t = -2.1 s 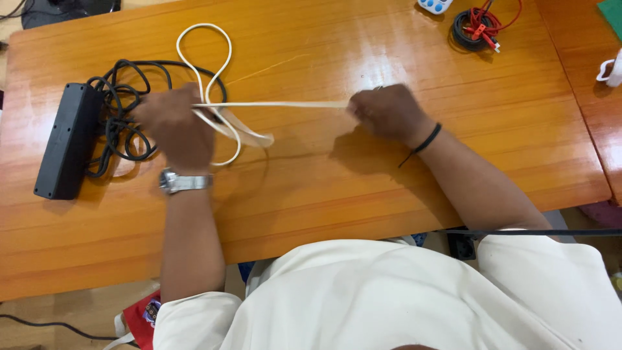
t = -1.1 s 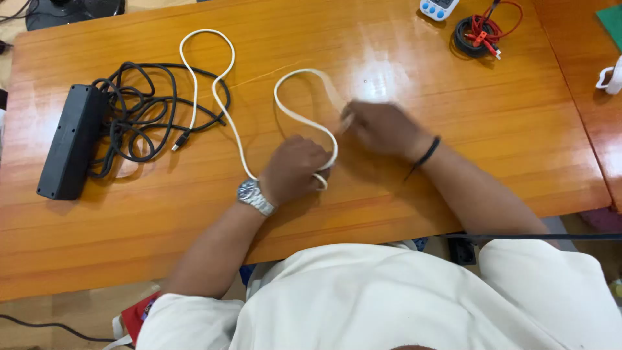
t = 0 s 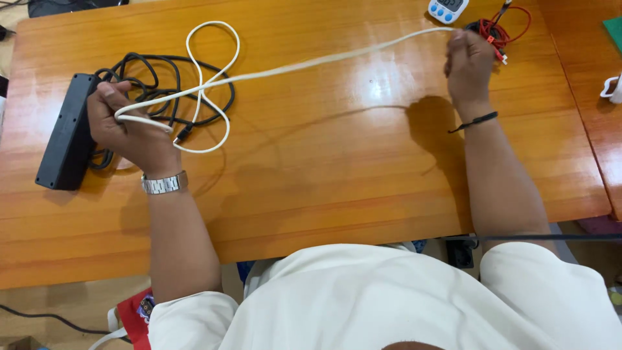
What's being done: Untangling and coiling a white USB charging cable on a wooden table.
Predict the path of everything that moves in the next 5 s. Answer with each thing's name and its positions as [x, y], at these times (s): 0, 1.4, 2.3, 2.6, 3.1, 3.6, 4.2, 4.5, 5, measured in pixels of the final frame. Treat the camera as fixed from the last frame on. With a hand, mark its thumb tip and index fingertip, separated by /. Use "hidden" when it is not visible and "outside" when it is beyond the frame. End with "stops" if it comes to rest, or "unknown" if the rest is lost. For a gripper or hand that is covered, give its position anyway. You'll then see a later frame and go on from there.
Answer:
white USB charging cable: [201, 88] [278, 155] [318, 133] [319, 134] [200, 85] [321, 159] [310, 149] [304, 147] [239, 115]
left hand: [105, 84]/[130, 92] [277, 133]/[274, 135] [332, 157]/[321, 159] [332, 159]/[322, 160] [98, 94]/[133, 102] [328, 168]/[328, 138] [324, 146]/[316, 142] [309, 149]/[308, 136] [235, 112]/[230, 111]
right hand: [458, 30]/[450, 55] [391, 122]/[386, 120] [337, 158]/[337, 153] [338, 159]/[334, 153] [436, 51]/[430, 62] [337, 158]/[336, 154] [331, 181]/[328, 168] [336, 175]/[337, 165] [331, 164]/[321, 149]

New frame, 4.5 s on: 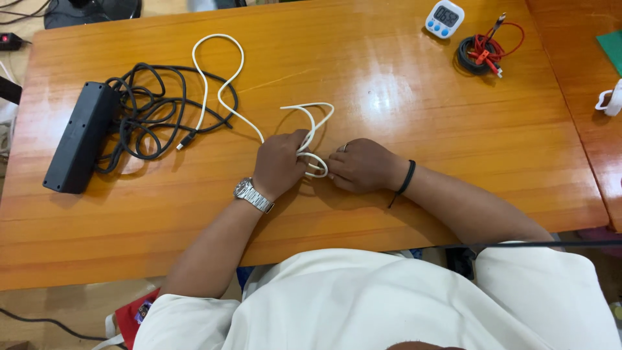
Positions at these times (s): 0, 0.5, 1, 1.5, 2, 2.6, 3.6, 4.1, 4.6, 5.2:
white USB charging cable: [302, 152] [239, 120] [185, 129] [197, 94] [197, 87] [226, 141] [248, 144] [208, 140] [196, 152] [254, 189]
left hand: [306, 154]/[306, 142] [236, 117]/[231, 116] [100, 108]/[84, 119] [72, 107]/[67, 118] [80, 96]/[89, 107] [168, 134]/[172, 92] [285, 130]/[255, 121] [208, 98]/[203, 99] [66, 120]/[134, 89] [315, 175]/[298, 112]
right hand: [333, 179]/[334, 170] [328, 169]/[319, 154] [341, 136]/[345, 128] [396, 73]/[407, 83] [403, 71]/[407, 84] [399, 76]/[400, 86] [331, 229]/[304, 224] [345, 173]/[337, 172] [414, 67]/[406, 74] [429, 60]/[418, 68]

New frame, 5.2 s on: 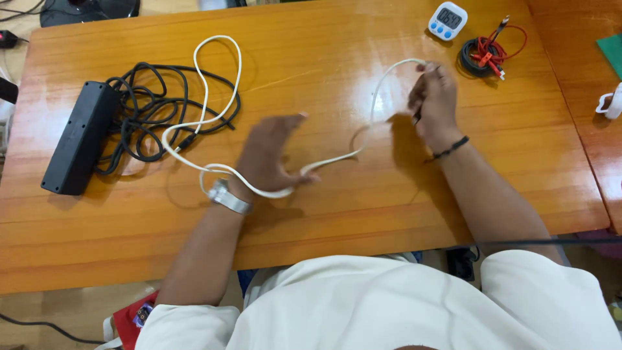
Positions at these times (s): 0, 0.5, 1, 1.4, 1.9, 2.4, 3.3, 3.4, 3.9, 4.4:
white USB charging cable: [255, 191] [262, 179] [231, 103] [202, 115] [233, 197] [239, 204] [191, 148] [204, 155] [250, 213] [255, 205]
left hand: [317, 177]/[301, 114] [315, 187]/[315, 156] [211, 110]/[210, 111] [105, 116]/[104, 117] [239, 204]/[295, 117] [302, 250]/[326, 233] [145, 101]/[172, 103] [172, 111]/[197, 102] [300, 222]/[336, 159] [275, 210]/[323, 162]
right hand: [431, 63]/[420, 72] [323, 209]/[321, 203] [340, 184]/[344, 177] [377, 110]/[377, 120] [387, 93]/[389, 104] [402, 84]/[403, 95] [344, 156]/[347, 167] [354, 138]/[360, 151] [377, 103]/[384, 120] [352, 132]/[356, 148]

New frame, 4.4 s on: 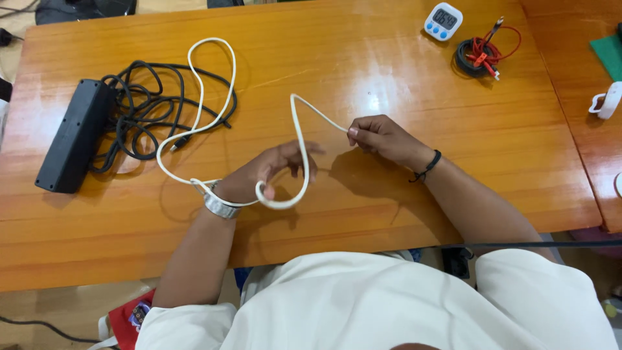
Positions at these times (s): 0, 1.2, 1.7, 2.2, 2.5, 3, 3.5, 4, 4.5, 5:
white USB charging cable: [255, 201] [253, 201] [224, 188] [197, 132] [205, 136] [259, 207] [228, 198] [217, 121] [230, 207] [237, 201]
left hand: [274, 205]/[322, 158] [315, 270]/[340, 268] [285, 150]/[279, 150] [159, 96]/[182, 126] [175, 104]/[199, 131] [273, 233]/[306, 179] [262, 158]/[264, 149] [211, 105]/[232, 110] [297, 235]/[323, 148] [305, 187]/[312, 182]
right hand: [352, 128]/[356, 145] [391, 85]/[391, 99] [403, 88]/[399, 104] [352, 150]/[356, 160] [358, 124]/[362, 135] [370, 110]/[371, 119] [395, 113]/[397, 122] [342, 156]/[336, 164] [351, 142]/[348, 148] [361, 147]/[355, 149]

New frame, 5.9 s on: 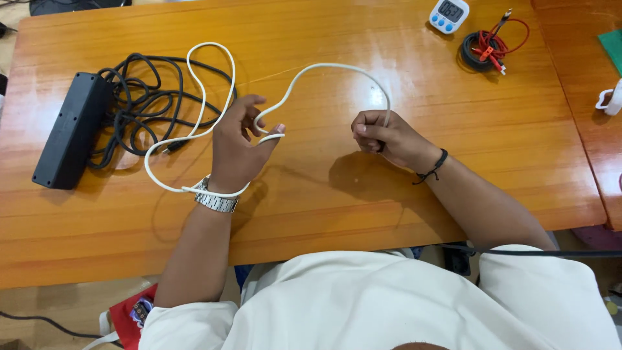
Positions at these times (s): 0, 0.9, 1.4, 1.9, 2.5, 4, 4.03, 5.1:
white USB charging cable: [233, 194] [215, 130] [232, 126] [216, 132] [245, 119] [232, 240] [234, 239] [237, 205]
left hand: [281, 125]/[261, 101] [182, 105]/[214, 109] [216, 107]/[262, 89] [201, 131]/[232, 89] [260, 126]/[264, 103] [291, 167]/[283, 143] [298, 166]/[294, 140] [296, 141]/[296, 148]
right hand: [359, 127]/[362, 138] [434, 63]/[419, 88] [344, 151]/[343, 172] [341, 161]/[345, 183] [341, 155]/[344, 175] [346, 146]/[346, 170] [345, 146]/[346, 169] [405, 80]/[401, 99]

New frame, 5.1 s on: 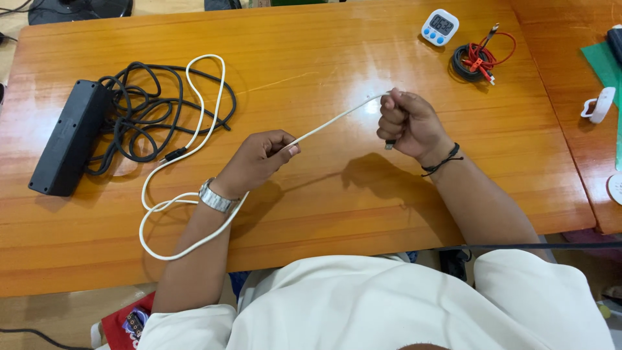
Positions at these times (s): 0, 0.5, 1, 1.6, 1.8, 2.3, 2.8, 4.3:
white USB charging cable: [236, 210] [252, 84] [248, 117] [279, 127] [263, 124] [245, 150] [245, 173] [272, 121]
left hand: [296, 147]/[296, 154] [242, 114]/[220, 73] [333, 179]/[341, 154] [280, 130]/[266, 135] [265, 124]/[247, 131] [235, 142]/[212, 110] [327, 172]/[330, 135] [319, 154]/[313, 144]
right hand: [401, 88]/[397, 107] [412, 84]/[407, 97] [341, 169]/[342, 185] [395, 94]/[399, 114] [416, 72]/[414, 92] [460, 56]/[447, 72] [348, 149]/[345, 161] [339, 148]/[349, 149]

